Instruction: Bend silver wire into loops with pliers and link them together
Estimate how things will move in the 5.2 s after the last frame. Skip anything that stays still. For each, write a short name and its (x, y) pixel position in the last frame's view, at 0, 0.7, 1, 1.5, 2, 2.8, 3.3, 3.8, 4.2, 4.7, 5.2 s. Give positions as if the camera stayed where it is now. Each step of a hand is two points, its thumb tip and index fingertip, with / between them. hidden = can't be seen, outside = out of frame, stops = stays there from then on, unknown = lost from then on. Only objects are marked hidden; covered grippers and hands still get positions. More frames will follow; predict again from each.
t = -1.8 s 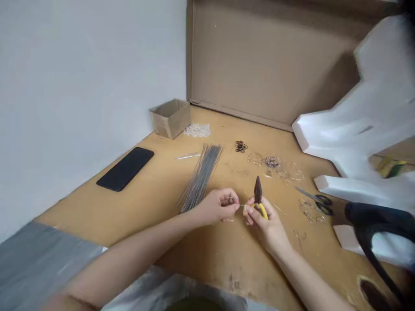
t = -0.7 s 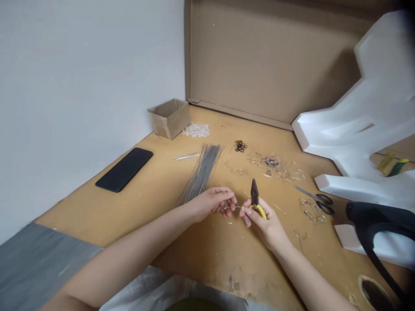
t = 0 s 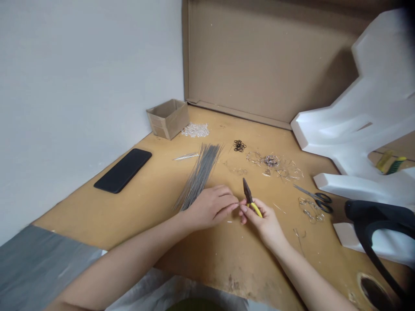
yellow-handled pliers: (250, 200) (253, 197) (253, 197) (248, 202) (247, 197) (243, 196) stops
linked silver wire loops: (238, 206) (236, 202) (236, 202) (237, 207) (231, 202) (225, 204) (228, 203) stops
left hand: (235, 206)/(238, 209) (236, 198)/(234, 202) (237, 205)/(231, 207) (239, 207)/(236, 207) (232, 193)/(231, 202) (226, 184)/(229, 193) (227, 184)/(231, 195) (228, 190)/(229, 202) stops
right hand: (241, 207)/(241, 207) (245, 205)/(244, 207) (245, 204)/(245, 207) (240, 208)/(241, 210) (244, 202)/(245, 194) (229, 214)/(229, 216) (235, 210)/(235, 213) (238, 208)/(239, 212) (233, 203)/(233, 207) stops

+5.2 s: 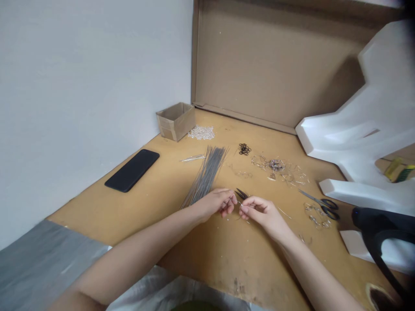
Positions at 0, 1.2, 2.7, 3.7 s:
linked silver wire loops: (237, 206) (237, 206) (236, 230) (238, 230)
left hand: (235, 191)/(236, 202) (235, 188)/(237, 201) (242, 217)/(241, 216) (212, 162)/(214, 166)
right hand: (241, 208)/(242, 211) (244, 209)/(240, 212) (244, 215)/(243, 229) (271, 203)/(264, 199)

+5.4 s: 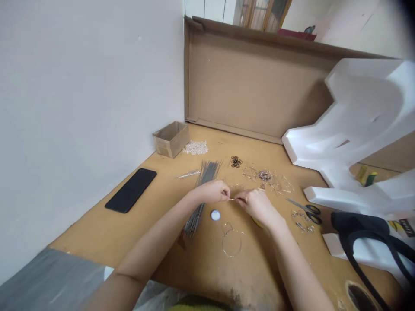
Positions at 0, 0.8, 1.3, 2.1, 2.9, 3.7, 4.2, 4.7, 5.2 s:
short silver wire piece: (232, 199) (233, 200) (239, 191) stops
left hand: (225, 198)/(228, 202) (233, 201)/(231, 202) (239, 191)/(235, 192) (240, 189)/(237, 190) (240, 188)/(236, 190) (241, 190)/(237, 192) (241, 187)/(238, 189) stops

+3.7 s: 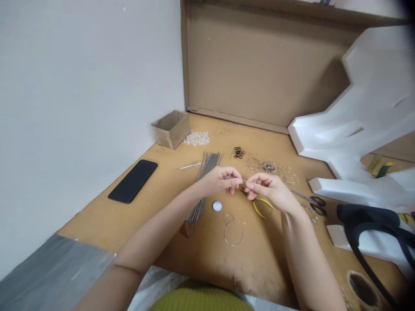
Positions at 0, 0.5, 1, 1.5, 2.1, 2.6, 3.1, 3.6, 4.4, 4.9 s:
short silver wire piece: (244, 181) (245, 179) (244, 180) (243, 180) (244, 180) (244, 183) (243, 186) (240, 184) (234, 184) (235, 178)
left hand: (244, 182)/(240, 184) (243, 179)/(240, 181) (243, 180)/(239, 182) (242, 178)/(238, 180) (242, 180)/(239, 181) (243, 182)/(241, 184) (245, 189)/(240, 185) (246, 191)/(241, 191) (236, 181)/(233, 183) (234, 176)/(231, 178)
right hand: (248, 186)/(247, 185) (248, 182)/(248, 182) (248, 184)/(248, 184) (246, 184)/(247, 185) (247, 185)/(247, 185) (246, 185)/(246, 186) (242, 188)/(243, 188) (242, 184)/(242, 185) (261, 204)/(255, 195) (262, 198)/(262, 190)

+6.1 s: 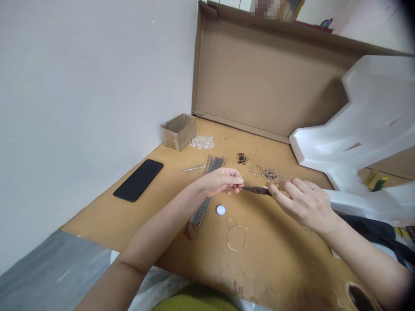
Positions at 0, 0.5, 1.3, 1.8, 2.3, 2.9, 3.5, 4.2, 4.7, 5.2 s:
yellow-handled pliers: (267, 191) (274, 199) (282, 198) (278, 201) (278, 202) (281, 200) (283, 201) (264, 192) (274, 197) (270, 203)
short silver wire piece: (243, 186) (248, 191) (253, 188) (252, 190) (253, 191) (252, 188) (247, 184) (253, 198) (245, 193) (245, 191)
left hand: (244, 182)/(240, 184) (249, 189)/(247, 192) (250, 186)/(249, 188) (252, 188)/(253, 189) (252, 188)/(254, 191) (251, 189)/(247, 188) (245, 180)/(239, 182) (252, 197)/(245, 196) (249, 188)/(245, 188) (247, 185)/(244, 185)
right hand: (280, 192)/(270, 189) (281, 201)/(275, 196) (282, 205)/(280, 194) (280, 206)/(280, 197) (281, 207)/(281, 201) (284, 206)/(288, 203) (285, 207)/(284, 196) (257, 200)/(256, 194) (270, 201)/(268, 192) (283, 202)/(271, 197)

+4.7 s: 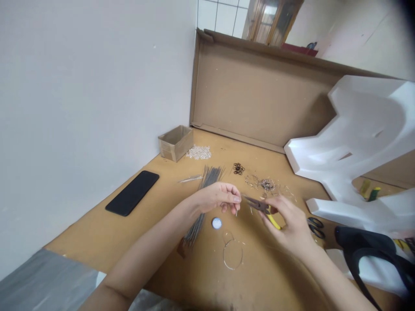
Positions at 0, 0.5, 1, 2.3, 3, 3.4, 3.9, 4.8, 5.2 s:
yellow-handled pliers: (267, 210) (263, 216) (264, 216) (268, 228) (265, 223) stops
short silver wire piece: (238, 206) (239, 204) (240, 200) (242, 196) (243, 197) (242, 197) (241, 197) (241, 197) (238, 203)
right hand: (264, 213)/(261, 204) (276, 215)/(264, 209) (276, 214)/(267, 209) (277, 223)/(270, 218) (278, 220)/(268, 215) stops

